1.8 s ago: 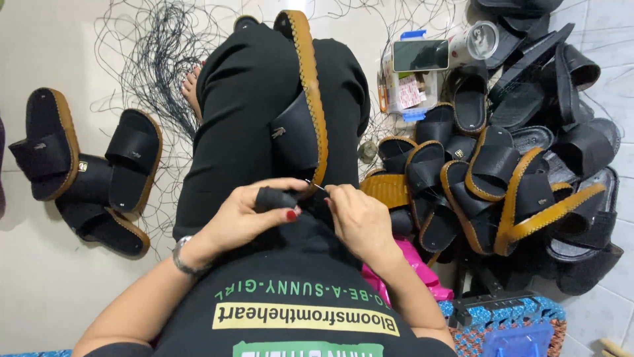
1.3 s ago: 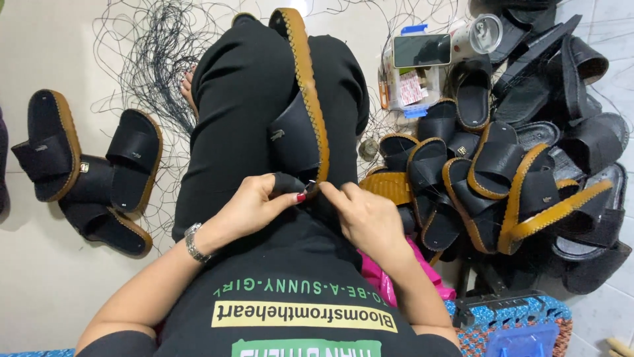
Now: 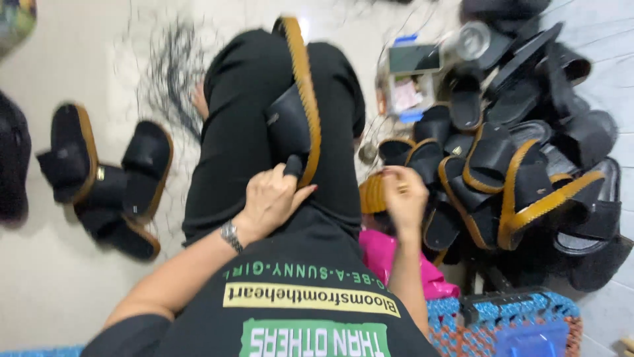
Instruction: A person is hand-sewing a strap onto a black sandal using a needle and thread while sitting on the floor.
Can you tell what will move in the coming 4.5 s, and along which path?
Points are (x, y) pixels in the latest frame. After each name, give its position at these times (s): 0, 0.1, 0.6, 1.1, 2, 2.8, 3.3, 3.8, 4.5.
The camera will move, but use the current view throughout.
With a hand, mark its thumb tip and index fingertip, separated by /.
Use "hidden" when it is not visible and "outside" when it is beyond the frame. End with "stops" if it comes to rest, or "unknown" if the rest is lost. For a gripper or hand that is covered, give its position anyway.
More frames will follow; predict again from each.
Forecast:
black slide sandal with tan sole: (298, 109) (297, 107) (288, 104) (277, 98) (273, 101) (280, 149) (279, 143) stops
wooden-handled sewing awl: (342, 191) (344, 193) (321, 180) (301, 177) (364, 140) (319, 202) (291, 190) (287, 185) (287, 185)
black sewing thread strand: hidden hidden hidden hidden hidden (306, 193) (312, 173) (306, 175) (314, 169)
left hand: (315, 190)/(289, 187) (309, 187)/(288, 183) (302, 176)/(284, 171) (288, 168)/(276, 170) (281, 163)/(267, 171) (284, 199)/(268, 197) (289, 195)/(267, 194) (285, 194)/(268, 194) (279, 194)/(267, 191)
right hand: (389, 175)/(385, 171) (329, 181)/(329, 166) (305, 172)/(305, 173) (292, 175)/(295, 173) (365, 129)/(365, 123) (325, 200)/(312, 175) (300, 197)/(280, 177) (296, 194)/(273, 176) (296, 196)/(279, 174)

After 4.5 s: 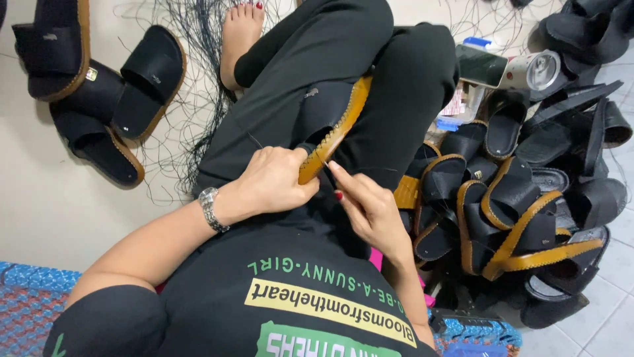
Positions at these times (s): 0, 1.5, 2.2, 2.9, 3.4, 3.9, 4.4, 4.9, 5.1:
black slide sandal with tan sole: (332, 124) (329, 123) (328, 136) (334, 137) (322, 143) (335, 143) (340, 152) (336, 144) (335, 141)
wooden-handled sewing awl: (335, 178) (333, 174) (330, 179) (328, 190) (334, 201) (367, 201) (374, 201) (368, 199) (366, 196)
black sewing thread strand: (367, 170) hidden (305, 157) (313, 178) (318, 192) (340, 191) (335, 184) (328, 196) (338, 195)
left hand: (318, 183)/(301, 171) (297, 190)/(274, 185) (295, 162)/(300, 147) (307, 184)/(292, 170) (294, 171)/(282, 150) (310, 178)/(305, 141) (313, 189)/(331, 159) (324, 190)/(335, 154) (326, 187)/(330, 150)
right hand: (340, 192)/(331, 165) (327, 178)/(326, 162) (326, 185)/(321, 167) (332, 204)/(327, 176) (347, 224)/(340, 202) (343, 202)/(345, 200) (344, 197)/(347, 199) (339, 209)/(336, 202) (340, 209)/(336, 203)

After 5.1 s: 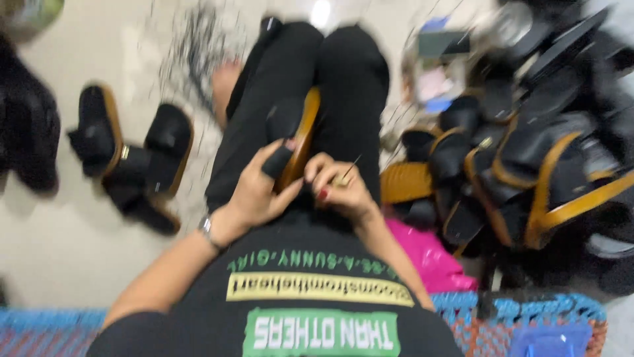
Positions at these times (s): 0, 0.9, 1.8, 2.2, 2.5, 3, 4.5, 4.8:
wooden-handled sewing awl: (342, 178) (446, 186) (326, 184) (341, 181) (316, 178) (315, 178) (300, 177) (300, 175)
black sewing thread strand: (316, 184) (357, 176) (298, 187) (297, 181) hidden hidden hidden hidden
left hand: (302, 179)/(292, 145) (307, 184)/(301, 150) (284, 189)/(276, 129) (276, 167)/(278, 158) (267, 180)/(266, 139) (281, 186)/(279, 157) (288, 178)/(263, 188) (285, 178)/(261, 187)
right hand: (319, 196)/(318, 192) (417, 185)/(414, 178) (301, 188)/(304, 179) (303, 191)/(303, 187) (291, 189)/(292, 186) (289, 191)/(289, 188) (308, 185)/(289, 164) (310, 184)/(290, 161)

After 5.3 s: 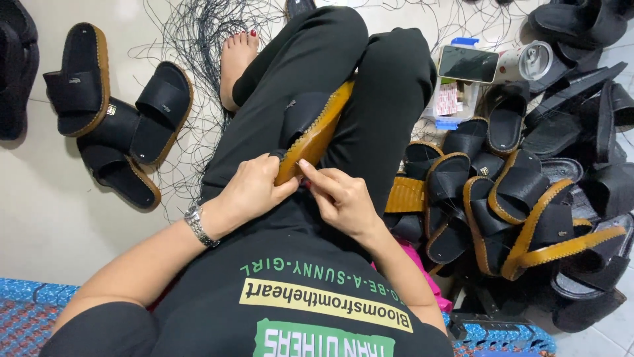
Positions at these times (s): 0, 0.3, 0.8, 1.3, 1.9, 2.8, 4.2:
wooden-handled sewing awl: (309, 180) (312, 177) (318, 171) (315, 177) (331, 183) (342, 193) (370, 213)
black sewing thread strand: hidden hidden hidden (289, 165) (326, 171) (311, 186) (333, 202)
left hand: (297, 179)/(271, 184) (295, 182)/(272, 180) (273, 186)/(271, 167) (280, 173)/(283, 158) (284, 174)/(273, 169) (302, 188)/(289, 142) (305, 181)/(288, 176)
right hand: (314, 184)/(298, 164) (310, 174)/(296, 149) (311, 177)/(311, 148) (313, 183)/(311, 167) (339, 216)/(326, 186) (319, 184)/(317, 183) (356, 214)/(358, 217)

